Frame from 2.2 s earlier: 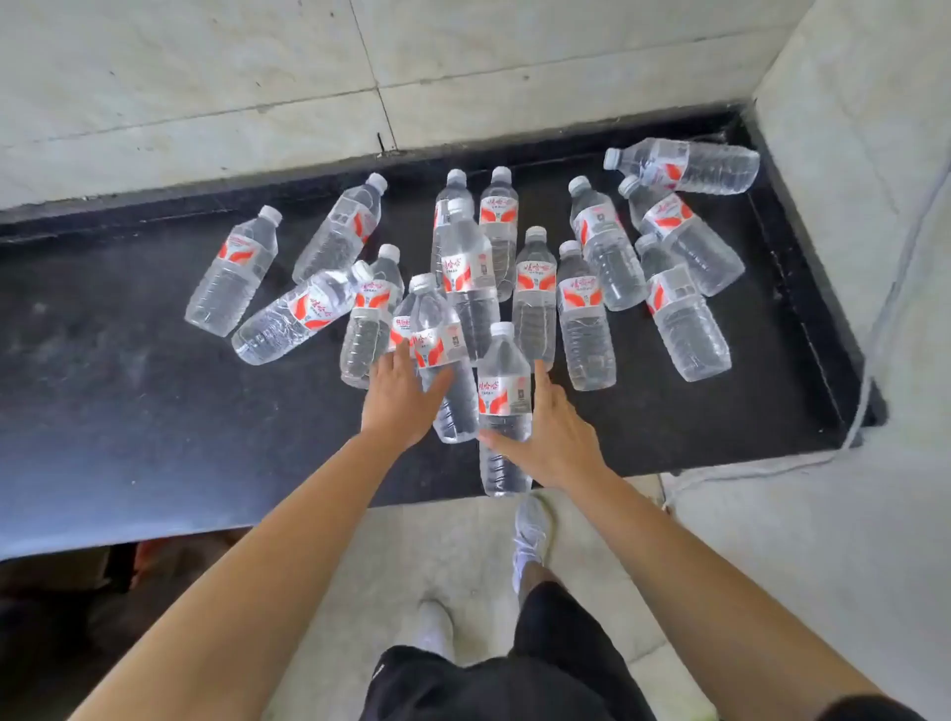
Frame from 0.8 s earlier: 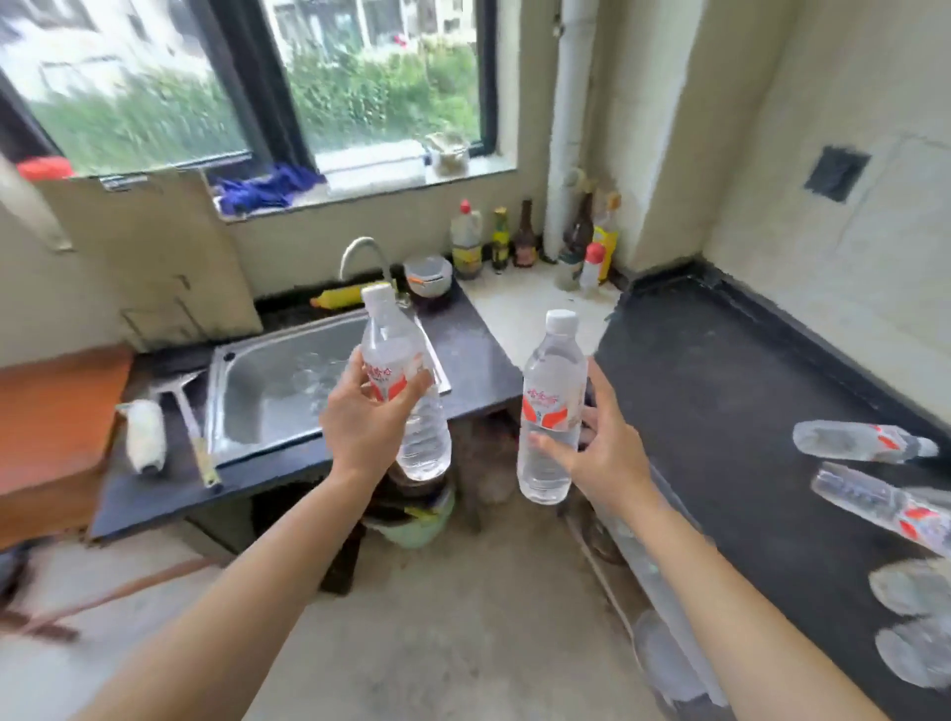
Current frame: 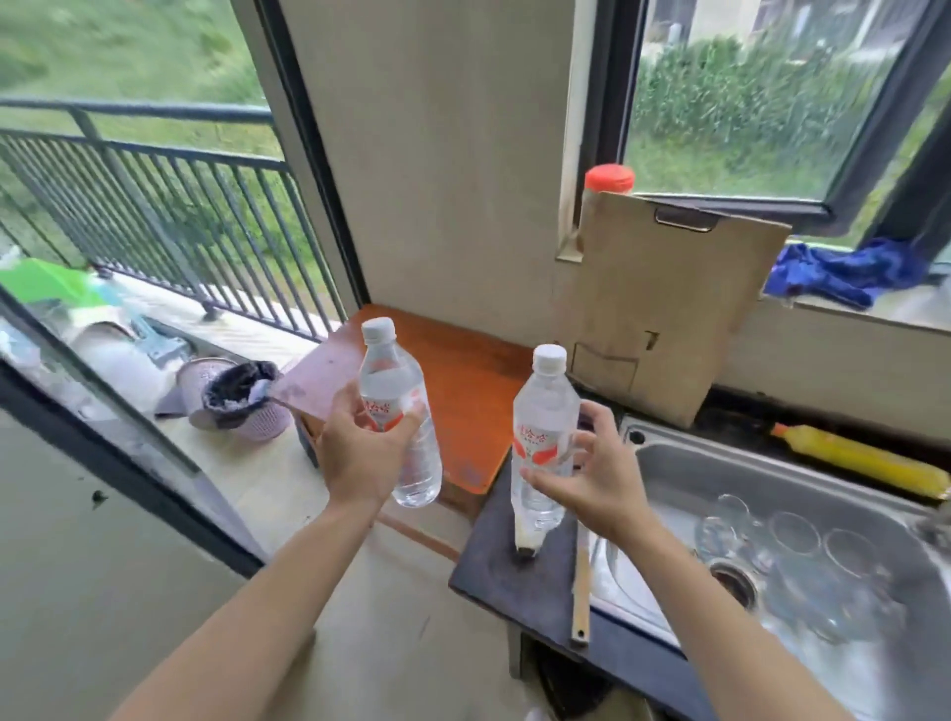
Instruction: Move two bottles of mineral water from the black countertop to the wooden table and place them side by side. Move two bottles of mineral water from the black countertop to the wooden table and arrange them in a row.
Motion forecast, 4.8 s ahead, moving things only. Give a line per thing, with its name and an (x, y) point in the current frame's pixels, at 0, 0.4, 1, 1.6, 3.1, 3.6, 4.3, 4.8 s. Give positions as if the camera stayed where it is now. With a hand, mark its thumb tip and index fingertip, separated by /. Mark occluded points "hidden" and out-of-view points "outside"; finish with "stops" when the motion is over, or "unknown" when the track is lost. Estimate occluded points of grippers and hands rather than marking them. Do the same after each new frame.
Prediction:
clear water bottle with red label: (398, 415) (370, 313) (379, 284) (401, 309) (427, 283) (422, 288) (422, 288) hidden
clear water bottle with red label: (544, 437) (476, 318) (450, 312) (443, 328) (448, 286) (445, 292) (445, 292) hidden
left hand: (422, 402)/(383, 385) (385, 302)/(347, 285) (384, 273)/(366, 264) (410, 307)/(394, 284) (430, 265)/(435, 259) (413, 237)/(416, 223) (522, 303)/(553, 265) outside
right hand: (522, 472)/(563, 407) (456, 336)/(499, 304) (430, 323)/(457, 312) (420, 329)/(461, 313) (450, 282)/(462, 269) (452, 249)/(477, 239) (566, 396)/(638, 397) unknown

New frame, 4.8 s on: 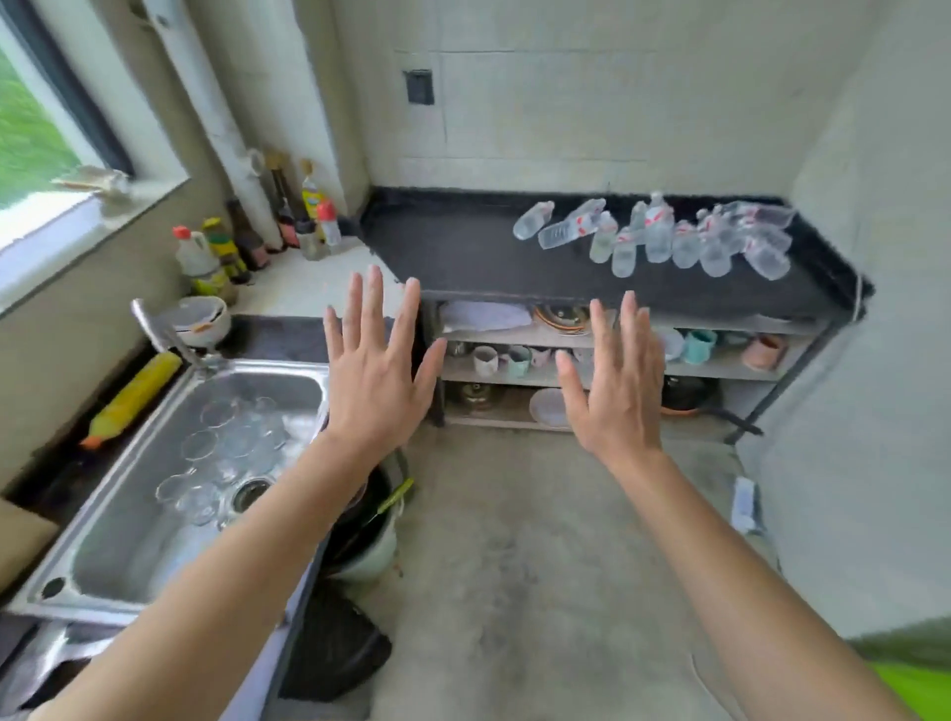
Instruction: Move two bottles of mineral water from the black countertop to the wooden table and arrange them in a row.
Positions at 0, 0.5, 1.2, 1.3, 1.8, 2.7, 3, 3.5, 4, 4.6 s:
clear water bottle with red label: (624, 253) (624, 253) (624, 253) (624, 253) (624, 253) (622, 271) (626, 275) (601, 212) (531, 211) (347, 506)
clear water bottle with red label: (658, 230) (658, 230) (658, 230) (658, 230) (658, 230) (658, 271) (663, 271) (654, 204) (567, 179) (343, 369)
left hand: (437, 342)/(410, 289) (587, 243)/(573, 212) (648, 186)/(632, 174) (645, 195)/(627, 183) (640, 238)/(620, 235) (637, 268)/(615, 255) (642, 264)/(618, 258) (620, 204)/(601, 197) (544, 191)/(523, 195) (356, 422)/(286, 510)
right hand: (565, 353)/(598, 305) (665, 259)/(691, 227) (703, 198)/(720, 181) (698, 198)/(714, 183) (666, 211)/(681, 198) (653, 257)/(667, 255) (657, 252)/(672, 255) (653, 189)/(660, 189) (577, 177)/(568, 161) (371, 371)/(318, 341)

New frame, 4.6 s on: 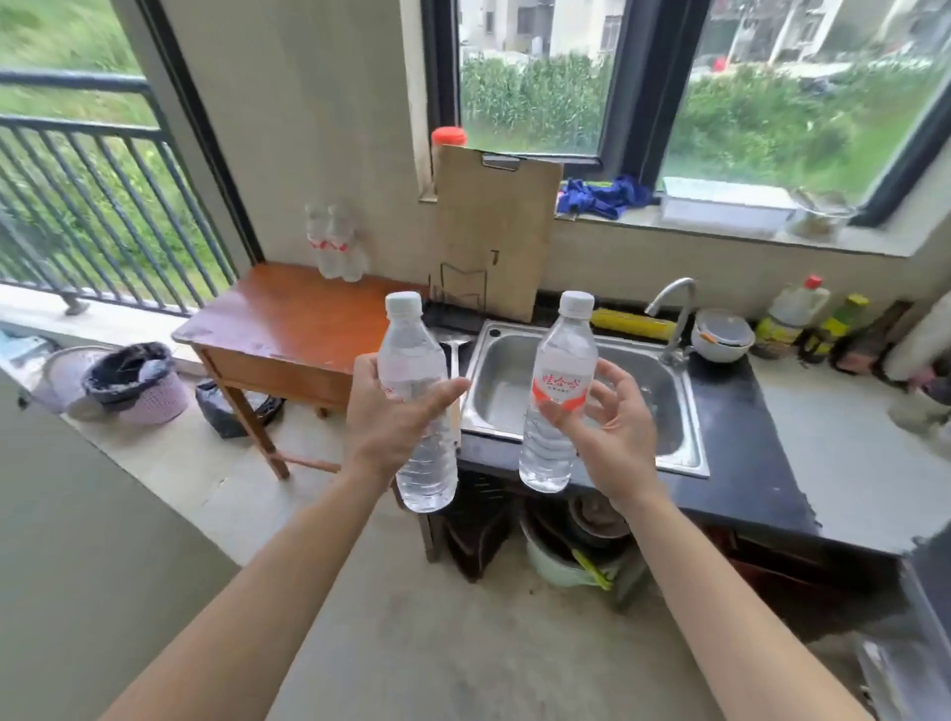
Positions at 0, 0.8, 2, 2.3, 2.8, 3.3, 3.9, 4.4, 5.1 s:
clear water bottle with red label: (416, 404) (249, 249) (287, 277) (288, 272) (304, 248) stops
clear water bottle with red label: (559, 392) (352, 243) (334, 291) (337, 284) (367, 257) stops
left hand: (465, 387)/(409, 362) (259, 222)/(233, 209) (271, 254)/(277, 236) (275, 238)/(277, 231) (293, 219)/(295, 209) (295, 185)/(299, 178) (376, 206)/(392, 182) (540, 389)/(583, 345) outside
right hand: (540, 406)/(581, 364) (325, 233)/(350, 212) (304, 274)/(335, 255) (314, 265)/(330, 249) (351, 232)/(363, 223) (342, 187)/(364, 182) (394, 242)/(428, 230) (557, 502)/(629, 535) outside

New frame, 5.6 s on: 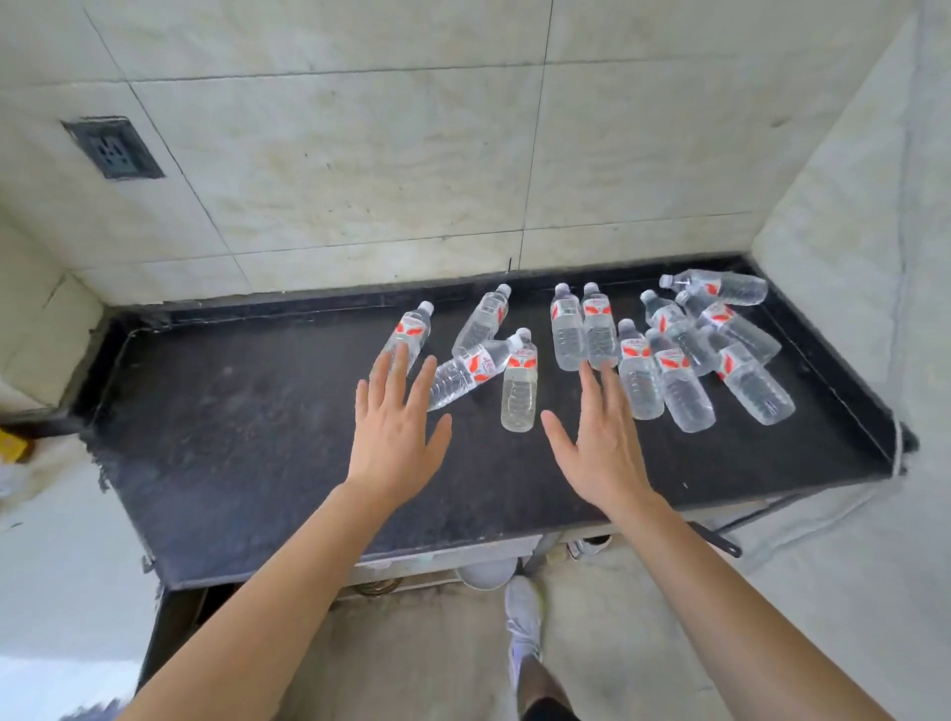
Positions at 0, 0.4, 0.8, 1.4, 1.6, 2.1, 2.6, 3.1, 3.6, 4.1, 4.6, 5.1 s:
clear water bottle with red label: (468, 372) (468, 372) (469, 372) (239, 365) outside hidden hidden hidden hidden hidden hidden hidden
clear water bottle with red label: (520, 382) (520, 382) (521, 376) (359, 312) (177, 441) hidden hidden hidden hidden hidden hidden hidden
left hand: (443, 417)/(426, 363) (482, 368)/(465, 326) (469, 389)/(464, 346) (288, 358)/(211, 345) (27, 586)/outside unknown
right hand: (547, 412)/(587, 359) (523, 364)/(547, 341) (504, 376)/(534, 363) (352, 348)/(364, 290) (176, 498)/(179, 398) unknown

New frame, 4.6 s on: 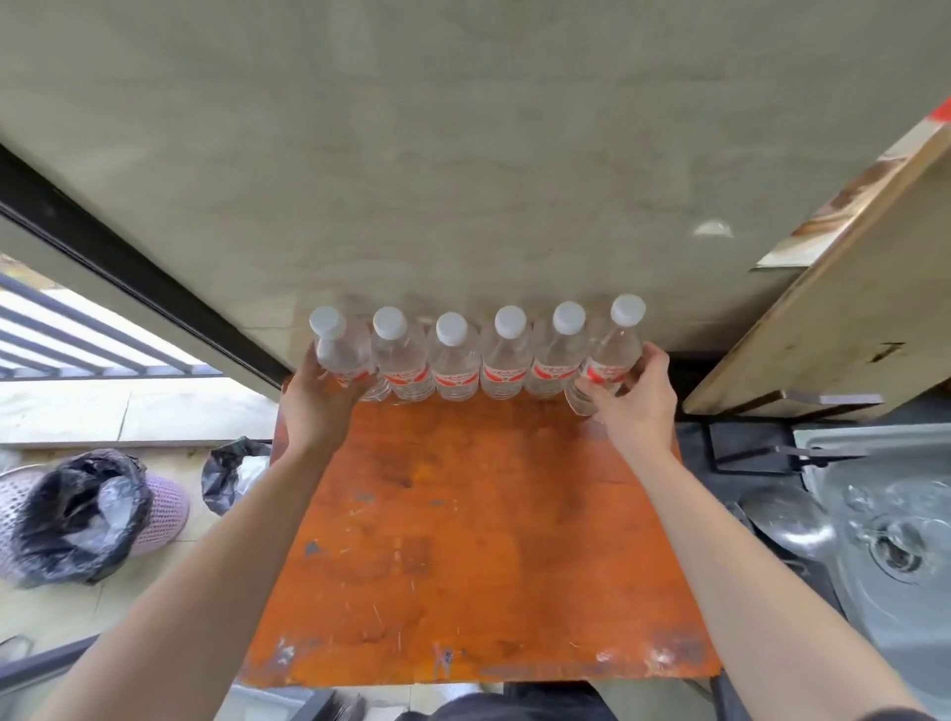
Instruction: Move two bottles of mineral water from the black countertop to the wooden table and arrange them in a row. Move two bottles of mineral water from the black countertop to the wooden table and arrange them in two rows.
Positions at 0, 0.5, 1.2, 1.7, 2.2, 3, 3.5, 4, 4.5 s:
left hand: (376, 376)/(333, 338) (375, 341)/(293, 279) outside unknown
right hand: (577, 379)/(634, 345) (586, 371)/(672, 310) outside unknown

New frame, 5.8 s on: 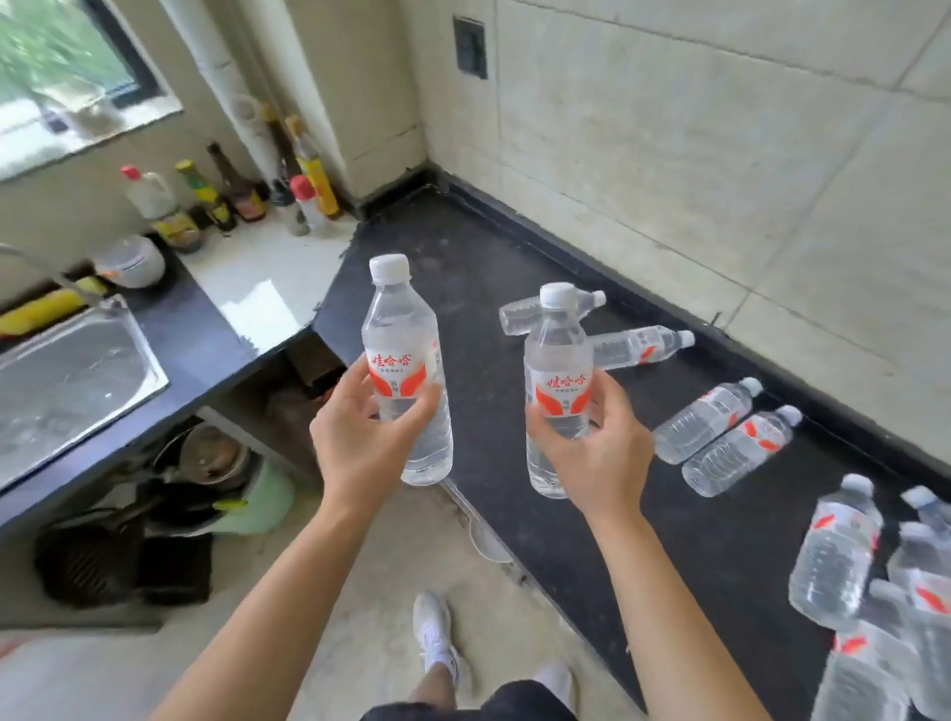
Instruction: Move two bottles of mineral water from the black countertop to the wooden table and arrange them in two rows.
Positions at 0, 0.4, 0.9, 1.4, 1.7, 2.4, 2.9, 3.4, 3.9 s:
clear water bottle with red label: (406, 372) outside outside outside outside outside outside outside outside
clear water bottle with red label: (559, 391) (142, 466) outside outside outside outside outside outside outside
left hand: (438, 386)/(405, 357) outside outside outside outside outside outside outside outside
right hand: (529, 410)/(572, 376) (101, 511)/(140, 440) outside outside outside outside outside outside outside

